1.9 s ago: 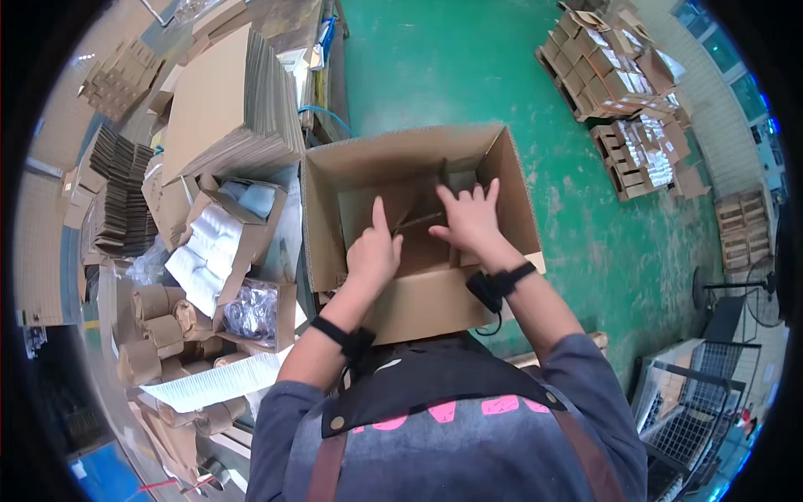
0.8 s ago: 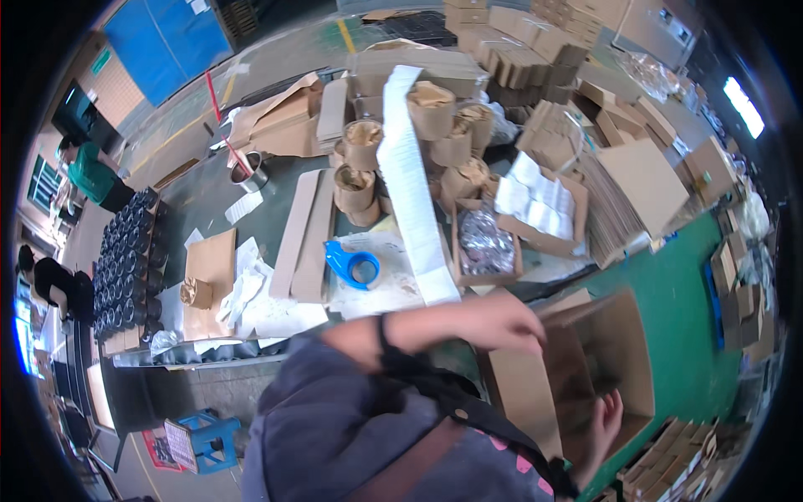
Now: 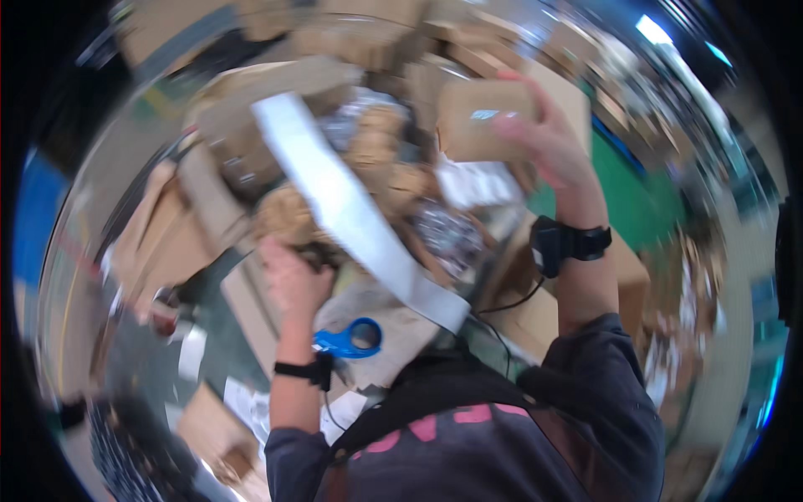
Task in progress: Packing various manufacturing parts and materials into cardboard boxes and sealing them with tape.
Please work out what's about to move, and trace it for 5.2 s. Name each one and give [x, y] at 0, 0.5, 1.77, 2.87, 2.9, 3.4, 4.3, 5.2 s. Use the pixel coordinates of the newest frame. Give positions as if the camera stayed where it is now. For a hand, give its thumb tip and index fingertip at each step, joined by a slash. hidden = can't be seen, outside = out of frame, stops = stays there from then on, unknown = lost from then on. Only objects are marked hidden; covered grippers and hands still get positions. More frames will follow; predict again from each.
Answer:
paper-wrapped cylinder: [483, 122] [585, 245] hidden [567, 249] stops
paper-wrapped cylinder: [286, 220] [283, 273] hidden [555, 276] stops
paper-wrapped cylinder: hidden hidden [272, 248] [623, 272] [618, 273] [589, 269] stops
paper-wrapped cylinder: hidden hidden hidden [407, 322] [429, 320] [598, 300] [582, 302] [582, 302]
paper-wrapped cylinder: hidden hidden hidden hidden hidden hidden [310, 277] [342, 321]
paper-wrapped cylinder: hidden hidden hidden hidden hidden hidden [285, 245] [247, 384]
left hand: [322, 267]/[268, 238] [278, 261]/[216, 240] [314, 257]/[258, 272] [356, 304]/[418, 293] [379, 296]/[437, 288] [582, 275]/[594, 294] [320, 277]/[277, 267] [243, 389]/[200, 376]
right hand: [507, 114]/[497, 80] [577, 249]/[600, 234] [500, 321]/[473, 302] [625, 273]/[633, 259] [621, 273]/[632, 260] [601, 302]/[604, 282] [579, 269]/[570, 257] [389, 342]/[335, 275]

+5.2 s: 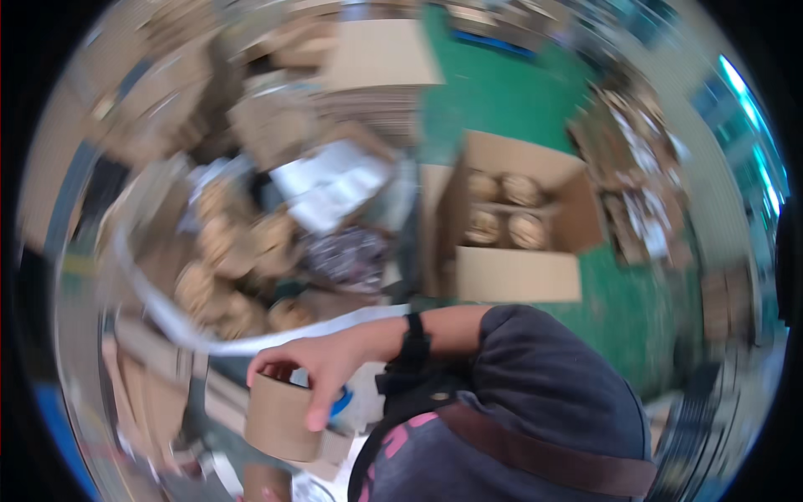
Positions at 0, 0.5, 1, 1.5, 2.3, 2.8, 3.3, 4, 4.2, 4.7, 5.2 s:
paper-wrapped cylinder: [284, 417] [568, 190] [569, 190] [564, 193] stops
paper-wrapped cylinder: [267, 483] [457, 275] [549, 236] [542, 243] [545, 247] [555, 244] [567, 228] stops
small white packet: hidden hidden hidden hidden hidden hidden hidden hidden hidden [322, 170] [520, 167]
small white packet: hidden hidden hidden hidden hidden hidden hidden hidden hidden [347, 198] [377, 187]
left hand: [266, 490]/[233, 494] [478, 296]/[430, 239] [555, 250]/[540, 207] [550, 258]/[536, 217] [556, 262]/[542, 220] [566, 259]/[566, 229] [468, 202]/[447, 206] [329, 235]/[316, 246] [352, 204]/[319, 210] [358, 219]/[338, 203] [402, 189]/[376, 172]
right hand: [320, 429]/[253, 384] [559, 206]/[566, 178] [562, 204]/[565, 180] [563, 208]/[558, 180] [550, 210]/[556, 186] [630, 243]/[628, 233] [591, 221]/[582, 213] [652, 175]/[634, 168] [371, 156]/[373, 162] [313, 176]/[331, 169] [521, 180]/[523, 163]

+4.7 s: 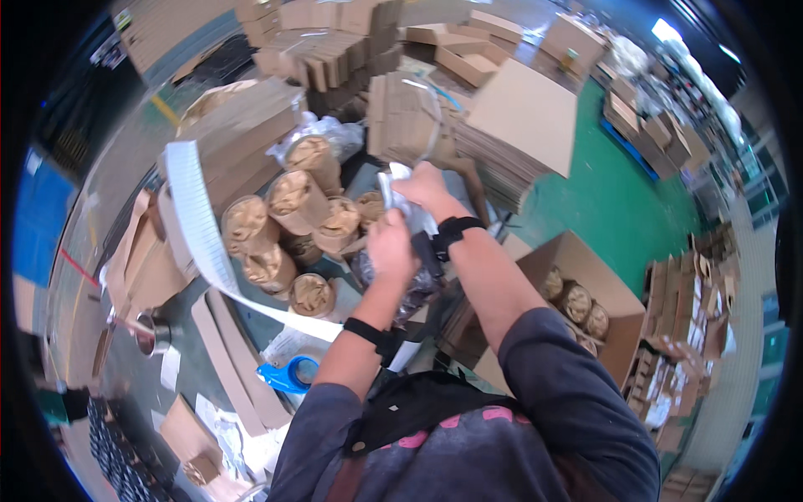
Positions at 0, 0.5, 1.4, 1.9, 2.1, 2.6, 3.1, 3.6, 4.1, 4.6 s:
small white packet: [399, 182] [576, 274] [549, 280] stops
small white packet: [408, 220] [429, 228] [572, 298] stops
small white packet: hidden hidden hidden hidden hidden [518, 213] [592, 313] [596, 318] stops
small white packet: hidden hidden hidden hidden hidden [406, 169] [532, 338] [525, 307] stops
left hand: [407, 244]/[397, 220] [457, 243]/[443, 215] [502, 301]/[502, 301] [435, 180]/[411, 173] [442, 179]/[428, 173] [392, 156]/[397, 163] [539, 312]/[537, 305] [523, 341]/[523, 328] [439, 217]/[414, 198] [438, 229]/[419, 210]
right hand: [388, 183]/[407, 185] [570, 286]/[580, 271] [574, 302]/[587, 292] [549, 224]/[541, 210] [451, 224]/[460, 209] [517, 235]/[531, 215] [591, 312]/[599, 306] [526, 311]/[539, 288] [415, 181]/[432, 183] [433, 177]/[453, 167]

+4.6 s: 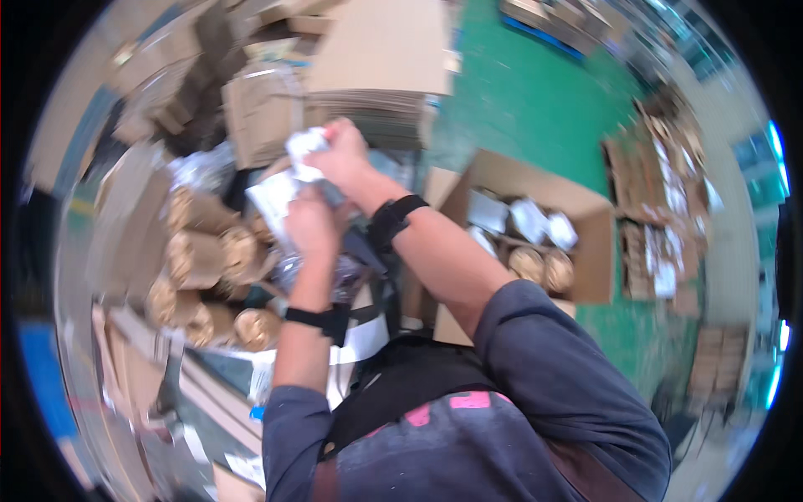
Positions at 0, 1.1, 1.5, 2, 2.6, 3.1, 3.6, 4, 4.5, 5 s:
open cardboard box: [521, 245] [521, 245] [499, 258] [512, 255] [514, 251] [505, 248] stops
small white packet: [307, 151] [521, 267] stops
small white packet: [320, 192] [592, 260] [565, 264] [551, 268] [556, 265] stops
long white label strip: [358, 345] [358, 345] [358, 345] [358, 345] [358, 345] [358, 345] [291, 357] [293, 357] [285, 370] [290, 374]
left hand: [338, 209]/[310, 200] [451, 361]/[444, 356] [430, 347]/[428, 333] [439, 313]/[441, 314] [434, 311]/[438, 312] [418, 334]/[416, 324] [337, 349]/[320, 359] [341, 356]/[295, 355] [360, 379]/[327, 382] [275, 378]/[277, 358]
right hand: [302, 165]/[320, 141] [585, 263]/[589, 249] [562, 268]/[575, 245] [547, 260]/[548, 260] [507, 224]/[540, 204] [494, 222]/[505, 201] [476, 224]/[482, 196] [376, 331]/[368, 317] [371, 354]/[350, 343] [344, 361]/[291, 317]

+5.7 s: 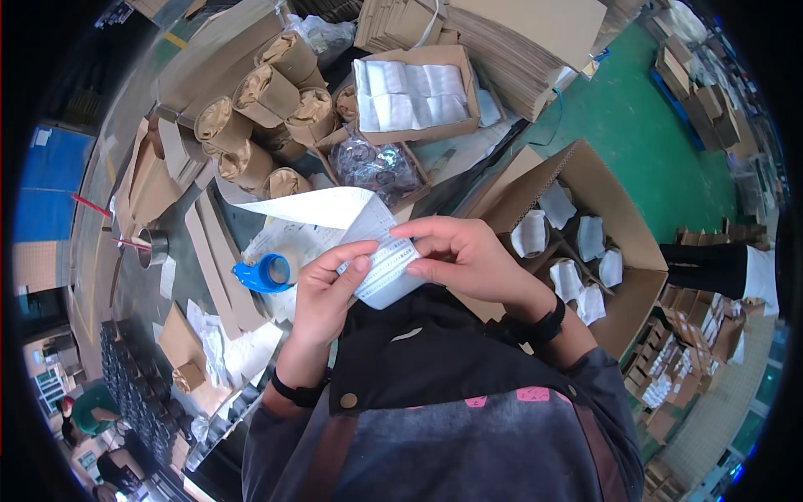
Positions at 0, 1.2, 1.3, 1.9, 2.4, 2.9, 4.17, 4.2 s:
long white label strip: [358, 226] [368, 268] [380, 278] [459, 329] [417, 304] [483, 315] [494, 304] [495, 303]
narrow white label: hidden hidden hidden hidden hidden [487, 315] [573, 286] [573, 286]
left hand: [358, 261]/[369, 245] [343, 292]/[330, 262] [363, 302]/[341, 261] [387, 309]/[427, 303] [420, 311]/[415, 287] [463, 330]/[464, 297] [441, 307]/[464, 303] [439, 303]/[464, 301]
right hand: [414, 271]/[395, 234] [533, 223]/[545, 205] [526, 241]/[541, 225] [480, 333]/[473, 331] [552, 196]/[563, 178] [503, 321]/[496, 305] [491, 330]/[489, 319] [491, 330]/[490, 319]

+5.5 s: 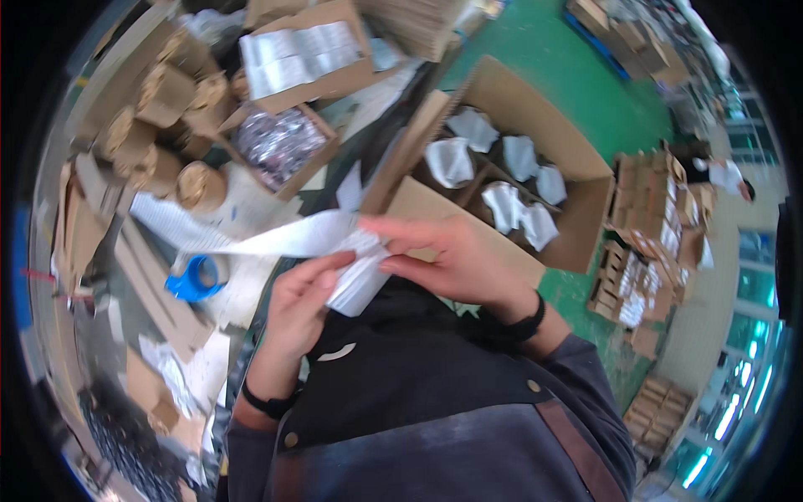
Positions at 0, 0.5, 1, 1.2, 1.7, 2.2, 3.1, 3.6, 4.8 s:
long white label strip: [333, 238] [335, 243] [327, 233] [328, 231] [333, 225] [344, 264] [49, 269] [142, 258] hidden
left hand: [328, 276]/[348, 255] [281, 236]/[317, 220] [322, 249]/[312, 216] [329, 256]/[318, 217] [356, 280]/[344, 232] [288, 243]/[325, 235] unknown
right hand: [390, 268]/[371, 248] [564, 175]/[563, 166] [561, 187]/[581, 169] [559, 185]/[571, 171] [398, 254]/[379, 218] [436, 259]/[432, 256] [546, 229]/[556, 208] [548, 251]/[551, 235] [356, 181]/[358, 144]

